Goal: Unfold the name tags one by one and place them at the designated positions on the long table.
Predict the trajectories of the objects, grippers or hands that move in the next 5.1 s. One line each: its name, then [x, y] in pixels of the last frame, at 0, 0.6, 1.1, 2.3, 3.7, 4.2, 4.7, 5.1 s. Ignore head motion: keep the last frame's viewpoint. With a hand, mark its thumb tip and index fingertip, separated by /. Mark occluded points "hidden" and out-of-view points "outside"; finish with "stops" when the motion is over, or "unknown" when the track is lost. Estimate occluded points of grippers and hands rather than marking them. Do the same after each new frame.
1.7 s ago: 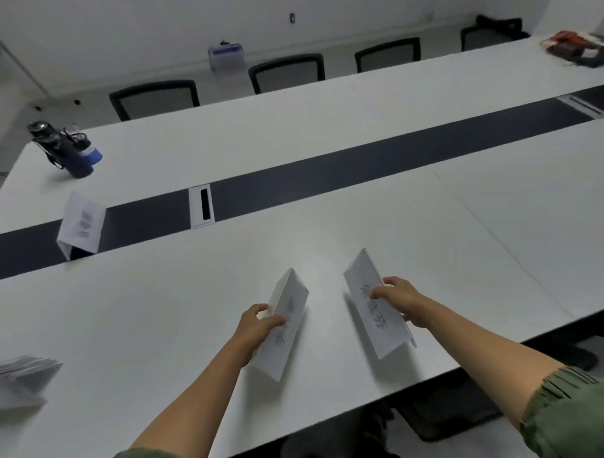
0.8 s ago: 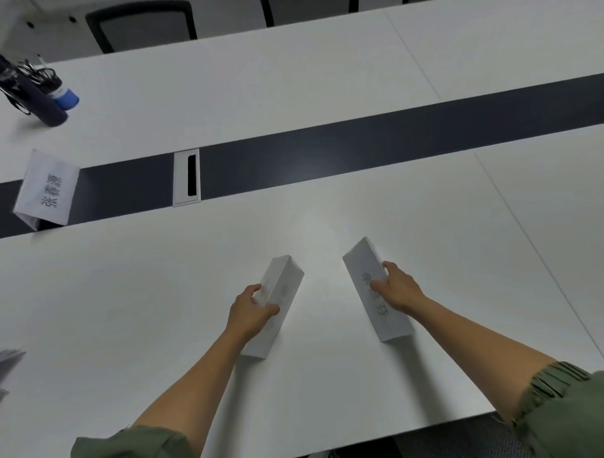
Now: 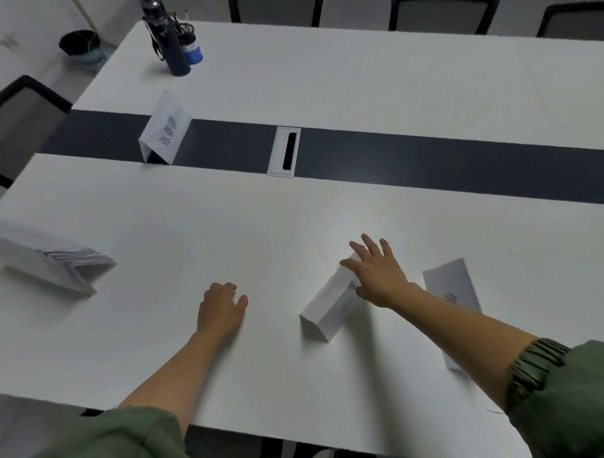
white folded name tag 李利春: [332, 302] [259, 242] [234, 224] [236, 219] [241, 219] stops
white folded name tag 余世芬: [454, 300] [454, 300] [454, 300] [454, 300] [454, 300] [456, 324] [491, 315] [513, 287]
left hand: [243, 295]/[234, 289] [200, 298]/[186, 282] [200, 298]/[188, 285] [176, 292]/[170, 273] [425, 367]/[426, 342] [454, 301]/[487, 288] [503, 309]/[491, 286] [516, 283]/[503, 266]
right hand: [356, 285]/[341, 258] [272, 236]/[276, 224] [244, 219]/[254, 206] [241, 217]/[246, 201] outside outside [601, 317]/[597, 300] [584, 304]/[589, 283]

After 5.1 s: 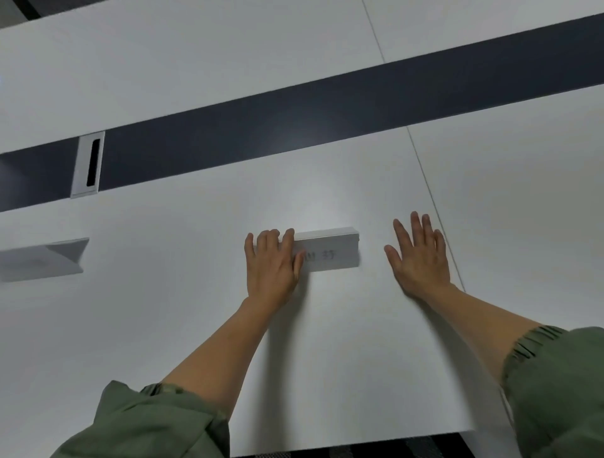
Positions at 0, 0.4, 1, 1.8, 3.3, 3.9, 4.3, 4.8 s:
white folded name tag 余世芬: [317, 250] [310, 217] [308, 209] stops
left hand: [297, 252]/[286, 236] [292, 214]/[280, 201] [253, 262]/[251, 252] outside outside outside outside outside
right hand: [391, 247]/[401, 221] [391, 248]/[402, 223] [392, 247]/[403, 221] outside/[71, 436] outside outside outside outside

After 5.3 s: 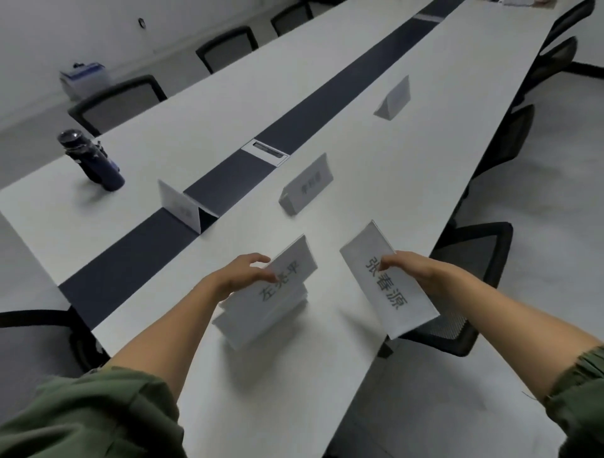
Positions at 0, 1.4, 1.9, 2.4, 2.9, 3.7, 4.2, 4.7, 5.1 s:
white folded name tag 张春源: [389, 280] outside outside outside outside [546, 7] [500, 24] [487, 27] [487, 25]
white folded name tag 左亮平: [271, 281] outside outside outside outside [525, 15] [495, 31] [485, 33] [486, 31]
left hand: [276, 281]/[272, 263] outside outside outside outside/[592, 1] [528, 11]/[503, 24] [498, 27]/[478, 37] [488, 30]/[470, 39] [488, 29]/[471, 35]
right hand: [378, 268]/[375, 270] outside outside outside outside outside/[537, 2] [498, 18]/[493, 20] [487, 20]/[480, 23] [487, 18]/[477, 19]

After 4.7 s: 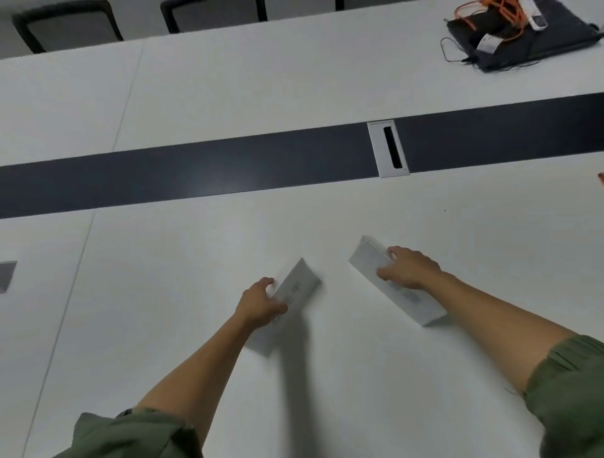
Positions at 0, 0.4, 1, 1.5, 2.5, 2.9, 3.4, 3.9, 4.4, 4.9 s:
white folded name tag 张春源: [398, 281] [397, 280] [396, 276] [396, 276] [396, 276] [396, 276] [396, 276] [396, 276] [410, 288] [479, 278]
white folded name tag 左亮平: [283, 305] [281, 303] [275, 307] [233, 299] [187, 269] stops
left hand: [287, 308]/[274, 281] [278, 306]/[262, 279] [120, 364]/[119, 348] [116, 356]/[106, 337] [117, 357]/[109, 338] [115, 362]/[110, 340] [248, 350]/[250, 330] [368, 329]/[364, 303] [393, 273]/[394, 241] [465, 276]/[439, 264]
right hand: [380, 273]/[387, 262] [376, 270]/[389, 245] [284, 305]/[270, 277] [223, 297]/[225, 278] [163, 270]/[181, 250] [217, 287]/[231, 258] [387, 354]/[396, 338] [562, 380]/[566, 363] [559, 326]/[560, 308] [551, 286]/[549, 262]

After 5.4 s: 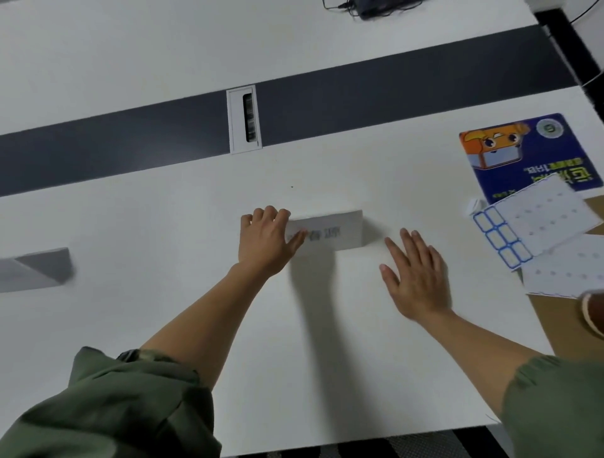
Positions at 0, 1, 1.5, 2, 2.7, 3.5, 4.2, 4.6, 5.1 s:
white folded name tag 张春源: [320, 233] [321, 213] stops
left hand: [302, 229]/[284, 216] [98, 387]/[94, 368] outside outside outside outside outside outside outside
right hand: [386, 267]/[393, 243] [230, 317]/[235, 299] outside outside outside outside outside outside outside

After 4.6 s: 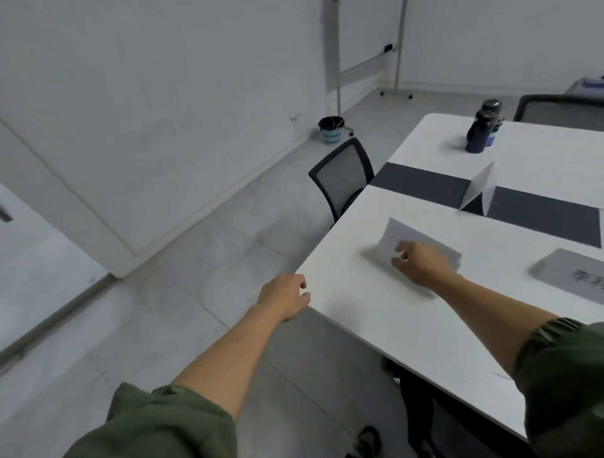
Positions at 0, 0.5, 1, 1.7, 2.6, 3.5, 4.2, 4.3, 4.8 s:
white folded name tag 李国杰: [418, 252] [417, 258] [416, 264] [493, 305] outside hidden hidden hidden hidden
white folded name tag 左亮平: hidden hidden hidden [409, 260] [586, 402] hidden hidden hidden hidden
left hand: [308, 290]/[304, 282] [344, 246]/[341, 244] [358, 217]/[357, 217] [409, 255]/[425, 258] [584, 405]/outside unknown
right hand: [392, 260]/[396, 250] [409, 245]/[416, 245] [414, 249]/[420, 247] [486, 283]/[483, 303] outside unknown

